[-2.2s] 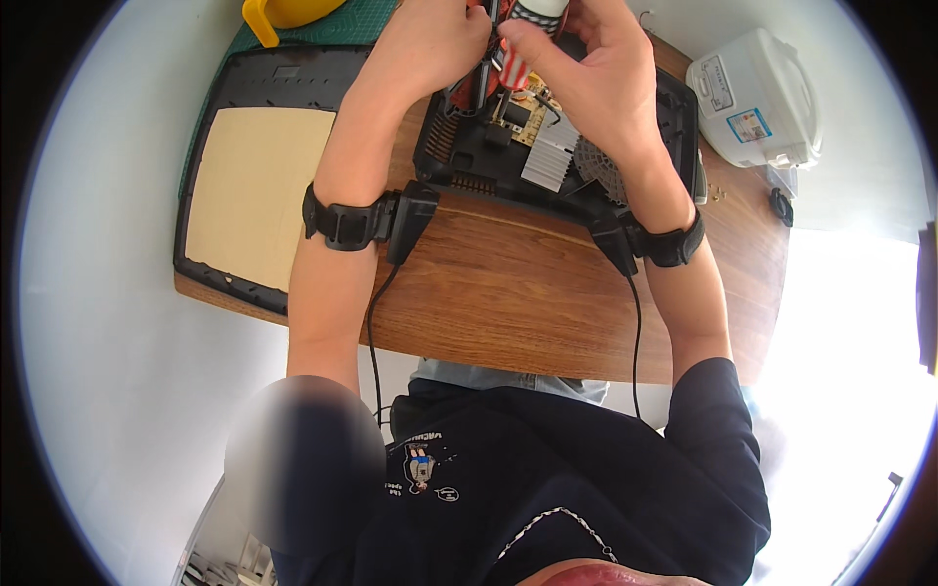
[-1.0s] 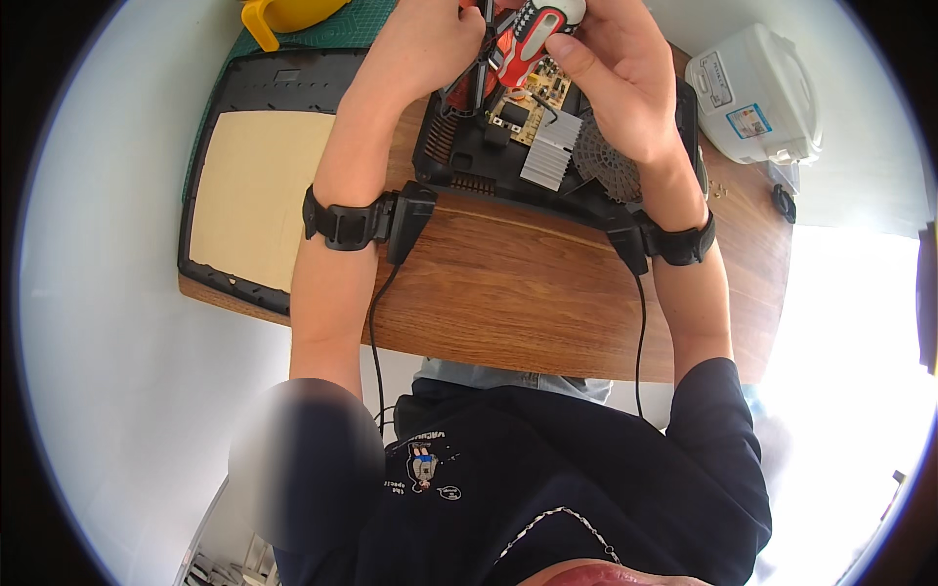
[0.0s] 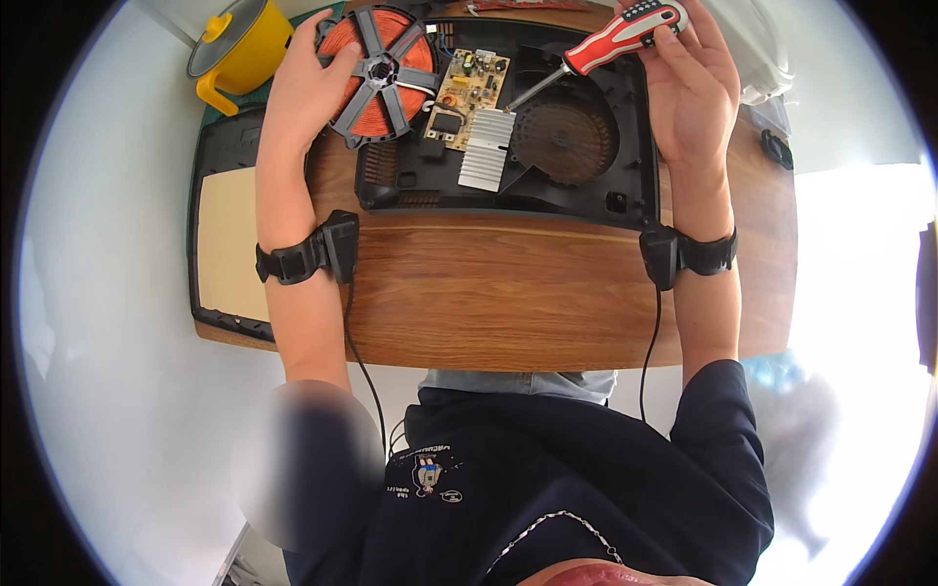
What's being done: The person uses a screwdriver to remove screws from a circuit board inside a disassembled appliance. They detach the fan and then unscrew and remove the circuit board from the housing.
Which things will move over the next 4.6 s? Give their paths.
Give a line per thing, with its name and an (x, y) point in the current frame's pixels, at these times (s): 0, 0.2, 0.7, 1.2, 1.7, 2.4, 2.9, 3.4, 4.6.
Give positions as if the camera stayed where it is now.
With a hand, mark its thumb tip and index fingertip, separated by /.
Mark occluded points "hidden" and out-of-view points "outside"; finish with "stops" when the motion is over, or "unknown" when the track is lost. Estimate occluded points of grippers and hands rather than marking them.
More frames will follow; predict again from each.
red and white screwdriver: (595, 50) (624, 55) (664, 46) (690, 47) (743, 63) (811, 94) (799, 82) (836, 126) (741, 88)
round copper induction coil: (380, 72) (376, 72) (392, 64) (392, 64) (392, 64) (392, 64) (392, 64) (392, 64) (390, 45)
small brass screw: (506, 111) (525, 112) (551, 80) (597, 63) (710, 152) hidden hidden hidden hidden
left hand: (351, 44)/(336, 15) (341, 42)/(311, 14) (546, 84)/(546, 53) (595, 61)/(594, 56) (685, 161)/(682, 157) (681, 163)/(680, 166) (684, 167)/(683, 167) (646, 77)/(646, 58) outside
right hand: (666, 27)/outside (693, 41)/(697, 2) (742, 49)/(745, 16) (776, 62)/(775, 29) (883, 152)/(891, 139) (860, 126)/(874, 105) (862, 110)/(872, 102) (879, 154)/(895, 152) (791, 62)/(799, 33)

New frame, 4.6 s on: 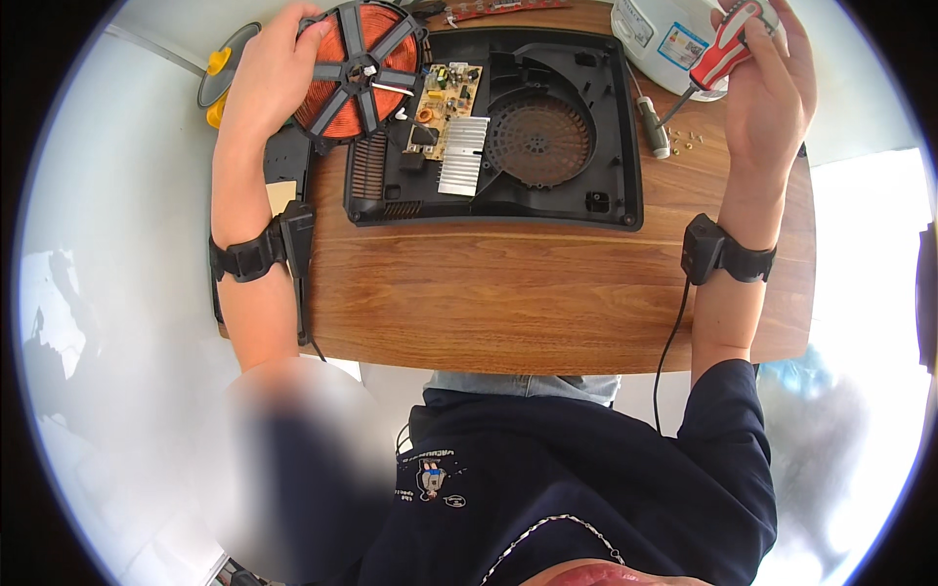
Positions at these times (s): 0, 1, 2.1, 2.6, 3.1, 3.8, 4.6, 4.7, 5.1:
red and white screwdriver: (715, 62) (656, 114) (629, 69) (558, 4) (460, 9) (559, 8) (553, 43) (546, 43) (532, 37)
round copper induction coil: (359, 70) (419, 27) outside outside (321, 19) outside outside (479, 1) outside
left hand: (319, 25)/(308, 20) outside outside outside (281, 43)/(288, 39) (332, 65)/(320, 62) (324, 65)/(323, 65) (323, 64)/(322, 63) (338, 43)/(336, 46)
right hand: (763, 21)/outside (671, 4)/outside outside outside outside outside outside outside outside

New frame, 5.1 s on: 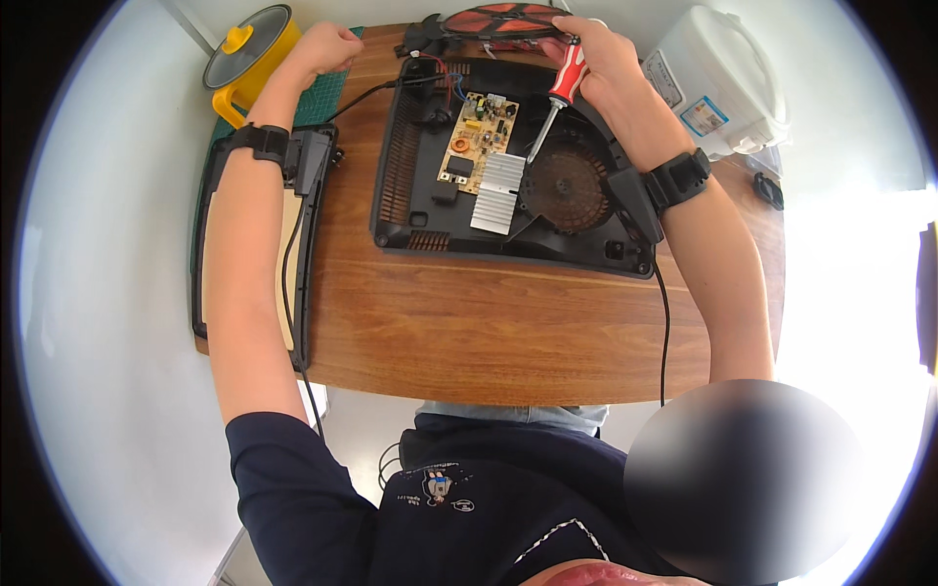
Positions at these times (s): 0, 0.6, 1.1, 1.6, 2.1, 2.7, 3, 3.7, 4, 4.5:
red and white screwdriver: (566, 82) (432, 57) (412, 66) (411, 49) (411, 30) (681, 102) (739, 161) (699, 190) (735, 188) (729, 173)
round copper induction coil: (509, 22) (362, 40) (346, 64) (344, 74) (350, 74) (359, 73) stops
small brass screw: hidden hidden hidden hidden hidden (620, 61) (687, 133) hidden hidden hidden
left hand: (361, 47)/(357, 50) (318, 68)/(320, 73) (314, 93)/(311, 99) (317, 100)/(320, 102) (323, 78)/(316, 78) (615, 53)/(612, 30) (689, 128)/(685, 114) (548, 76)/(554, 79) (489, 62)/(499, 62) (447, 94)/(448, 85)
right hand: (558, 22)/(559, 24) (392, 17)/(396, 20) (378, 61)/(401, 61) (375, 72)/(385, 75) (394, 51)/(414, 47) (631, 68)/(627, 63) (699, 143)/(697, 134) (687, 190)/(686, 185) (703, 167)/(705, 165) (736, 111)/(727, 96)

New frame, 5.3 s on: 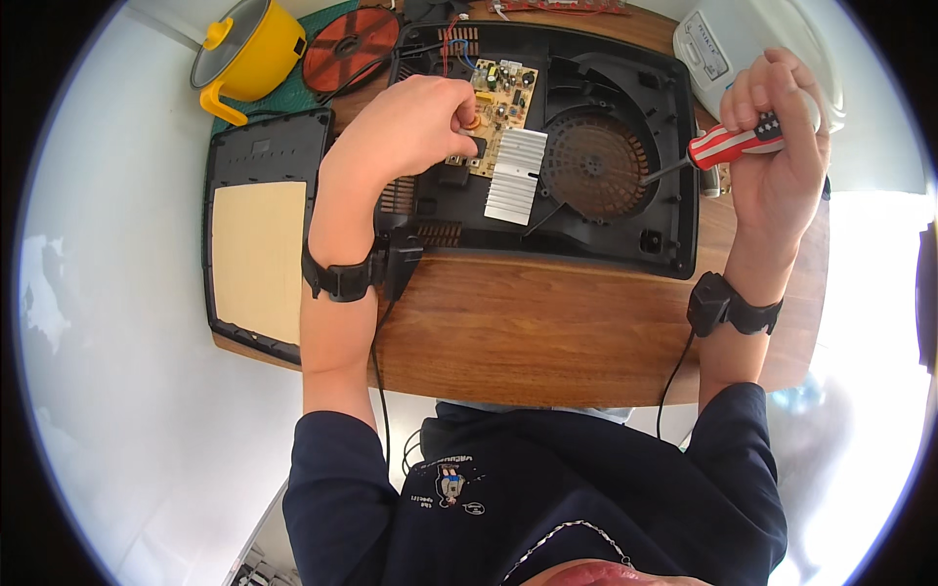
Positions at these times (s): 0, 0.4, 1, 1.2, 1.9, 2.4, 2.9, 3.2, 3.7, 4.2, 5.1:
red and white screwdriver: (721, 145) (706, 144) (710, 142) (703, 144) (680, 148) (670, 131) (652, 140) (640, 146) (628, 153) (626, 151) (454, 127)
left hand: (464, 142)/(457, 119) (468, 154)/(459, 135) (457, 144)/(459, 132) (457, 145)/(460, 132) (396, 105)/(385, 81) (460, 165)/(440, 124) (465, 184)/(449, 132) (463, 179)/(450, 127) (466, 178)/(447, 124) (450, 184)/(442, 134) (462, 171)/(467, 137)
right hand: (781, 81)/(760, 50) (753, 70)/(730, 51) (755, 72)/(732, 52) (749, 70)/(726, 52) (751, 89)/(713, 55) (763, 94)/(716, 38) (735, 88)/(683, 40) (715, 88)/(662, 48) (689, 93)/(643, 60) (695, 101)/(646, 56) (462, 104)/(474, 37)

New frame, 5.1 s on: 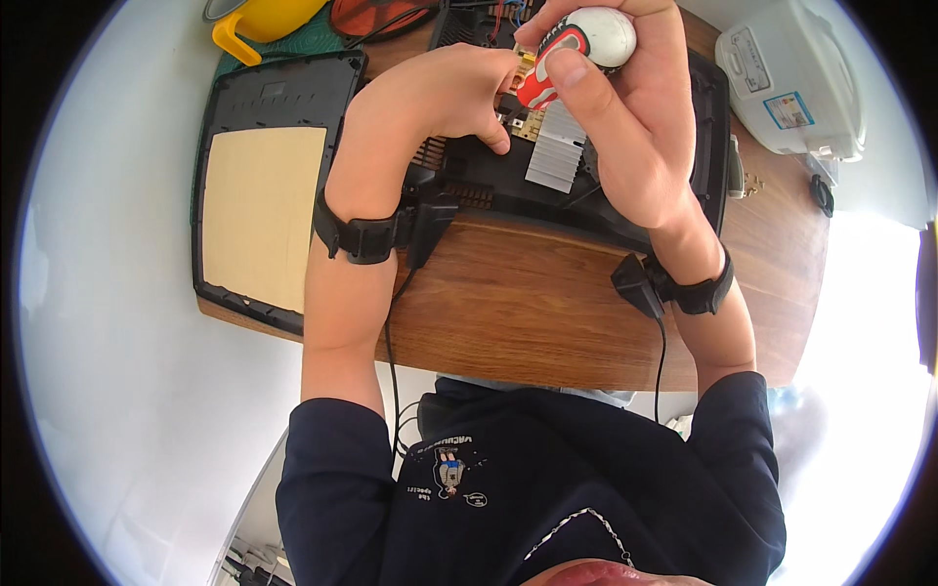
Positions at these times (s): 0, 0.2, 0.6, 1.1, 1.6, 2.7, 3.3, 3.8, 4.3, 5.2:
red and white screwdriver: (545, 79) (531, 78) (531, 77) (529, 81) (534, 77) (506, 67) (534, 55) (541, 62) (536, 43) (529, 76)
left hand: (497, 135)/(506, 101) (498, 133)/(504, 101) (498, 133)/(508, 99) (493, 136)/(501, 104) (503, 133)/(509, 102) (507, 135)/(497, 124) (491, 136)/(487, 120) (501, 135)/(495, 104) stops
right hand: (565, 58)/outside (549, 57)/outside (553, 55)/outside (551, 56)/outside (557, 50)/outside (511, 57)/outside (511, 45)/outside (539, 45)/outside (520, 36)/outside (535, 12)/outside

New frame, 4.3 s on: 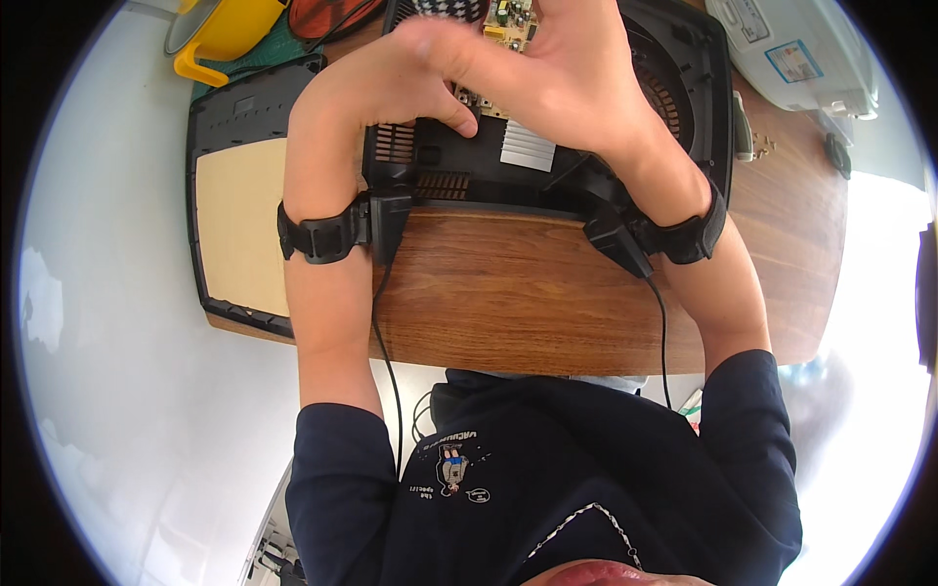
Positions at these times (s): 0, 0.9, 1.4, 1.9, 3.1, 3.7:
red and white screwdriver: (451, 21) (454, 59) (439, 54) (460, 46) outside (776, 40)
left hand: (470, 128)/(456, 99) (468, 125)/(456, 92) (467, 124)/(473, 97) (471, 129)/(480, 89) (464, 87)/(456, 56) (555, 70)/(547, 62)
right hand: (436, 16)/outside outside (415, 28)/outside (420, 17)/outside unknown

